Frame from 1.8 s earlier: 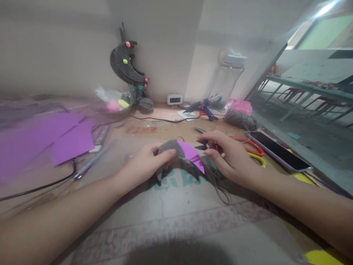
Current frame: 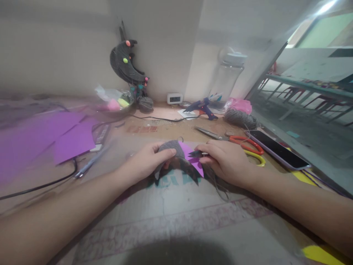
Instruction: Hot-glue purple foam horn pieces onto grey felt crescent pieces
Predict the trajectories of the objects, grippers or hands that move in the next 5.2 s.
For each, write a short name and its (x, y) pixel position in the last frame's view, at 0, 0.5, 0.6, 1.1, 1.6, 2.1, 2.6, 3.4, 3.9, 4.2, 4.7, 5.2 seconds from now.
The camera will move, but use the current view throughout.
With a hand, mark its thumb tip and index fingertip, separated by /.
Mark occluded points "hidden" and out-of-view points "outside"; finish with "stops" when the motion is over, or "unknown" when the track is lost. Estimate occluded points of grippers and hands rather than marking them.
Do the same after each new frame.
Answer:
grey and purple crescent piece: (178, 149) (177, 150) (177, 149) (177, 145) (181, 152) (178, 147) (179, 150) (180, 149) (182, 146) (183, 151) (176, 139) (176, 141)
pink thread snips: (199, 155) (193, 156) (193, 157) (175, 199) stops
left hand: (177, 151)/(168, 163) (176, 150)/(169, 162) (177, 150)/(169, 162) (178, 147)/(173, 151) (181, 153)/(179, 151) (177, 144)/(169, 157) (179, 148)/(172, 160) (180, 147)/(172, 160) (179, 147)/(176, 155) (179, 150)/(176, 160) (173, 139)/(170, 147) (174, 139)/(172, 146)
right hand: (198, 160)/(196, 152) (195, 164)/(194, 155) (196, 162)/(195, 156) (190, 204)/(179, 187) (189, 157)/(187, 156) (183, 154)/(186, 158) (185, 153)/(185, 156) (186, 155)/(186, 159) (190, 157)/(193, 160) (195, 158)/(195, 161) (212, 126)/(210, 128) (198, 113)/(200, 109)

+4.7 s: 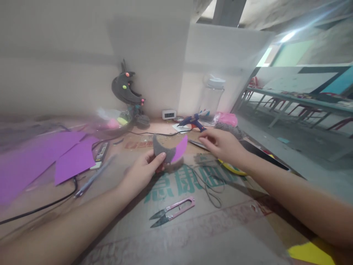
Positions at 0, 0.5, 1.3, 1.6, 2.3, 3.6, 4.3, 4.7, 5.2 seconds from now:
blue hot glue gun: (192, 120) (192, 121) (206, 157) (204, 164) (202, 165) (202, 165) (203, 165) (203, 162) (204, 160)
right hand: (201, 140)/(200, 142) (190, 127)/(192, 123) (198, 164)/(202, 165) (195, 172)/(199, 171) (194, 170)/(201, 171) (194, 171)/(202, 171) (195, 171)/(202, 172) (195, 169)/(203, 170) (197, 166)/(204, 167)

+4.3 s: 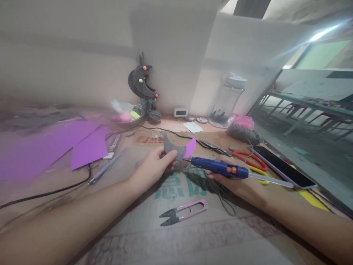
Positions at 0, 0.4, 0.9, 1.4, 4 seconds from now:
blue hot glue gun: (218, 168) (219, 165) (220, 162) (221, 161) (208, 119)
right hand: (208, 173)/(216, 175) (209, 171)/(217, 173) (210, 168)/(218, 170) (211, 166)/(221, 169) (216, 127)/(216, 121)

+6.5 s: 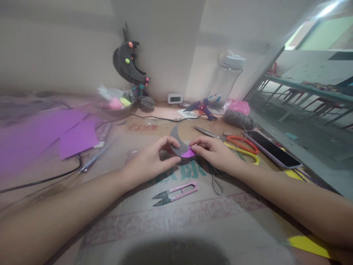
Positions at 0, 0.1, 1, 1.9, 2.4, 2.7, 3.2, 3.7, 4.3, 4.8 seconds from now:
left hand: (179, 158)/(179, 149) (179, 158)/(178, 150) (175, 147)/(177, 147) (170, 142)/(171, 142) (174, 152)/(177, 143) (177, 155)/(178, 145) (175, 156)/(180, 147) (173, 157)/(179, 144) (176, 143)/(175, 150) (177, 144)/(177, 148)
right hand: (191, 147)/(189, 149) (191, 148)/(190, 150) (190, 151)/(189, 154) (207, 128)/(204, 131) (188, 144)/(196, 162) (189, 145)/(198, 163) (187, 150)/(195, 165) (187, 148)/(196, 164) (187, 149)/(192, 157) (189, 145)/(193, 158)

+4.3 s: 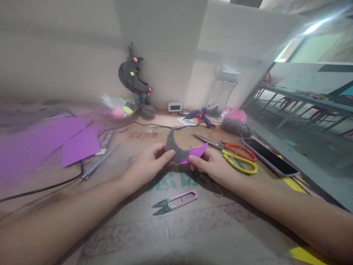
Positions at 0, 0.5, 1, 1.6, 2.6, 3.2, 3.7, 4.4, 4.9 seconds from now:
grey and purple crescent piece: (181, 154) (180, 155) (181, 155) (181, 153) (177, 147) (179, 147) (166, 137) (170, 139) (179, 148)
loose grey yarn strand: (215, 188) (215, 188) (215, 188) (215, 188) (214, 186) (208, 179) (201, 148) (190, 144) (190, 144)
left hand: (176, 151)/(175, 157) (177, 152)/(177, 156) (179, 156)/(179, 157) (178, 154)/(177, 159) (173, 148)/(171, 157) (175, 149)/(172, 158) (165, 138)/(165, 146) (167, 142)/(166, 149) (174, 150)/(168, 160)
right hand: (187, 156)/(192, 164) (188, 153)/(192, 166) (183, 161)/(191, 170) (185, 158)/(186, 167) (185, 161)/(185, 165) (188, 154)/(188, 161) (203, 141)/(205, 150) (207, 156)/(218, 174) (197, 144)/(195, 142)

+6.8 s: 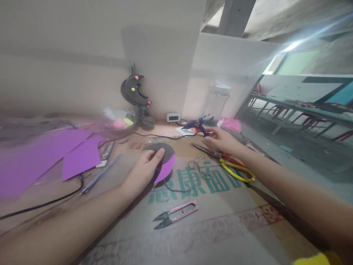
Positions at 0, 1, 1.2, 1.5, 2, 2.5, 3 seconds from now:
blue hot glue gun: (197, 124) (211, 136) (206, 160) (203, 169) (201, 171) stops
left hand: (164, 149)/(161, 162) (167, 153)/(163, 163) (166, 154)/(165, 157) (167, 154)/(164, 160) stops
right hand: (206, 137)/(204, 131) (205, 144)/(204, 145) (198, 169)/(200, 169) (195, 177)/(200, 177) (193, 178)/(200, 178) stops

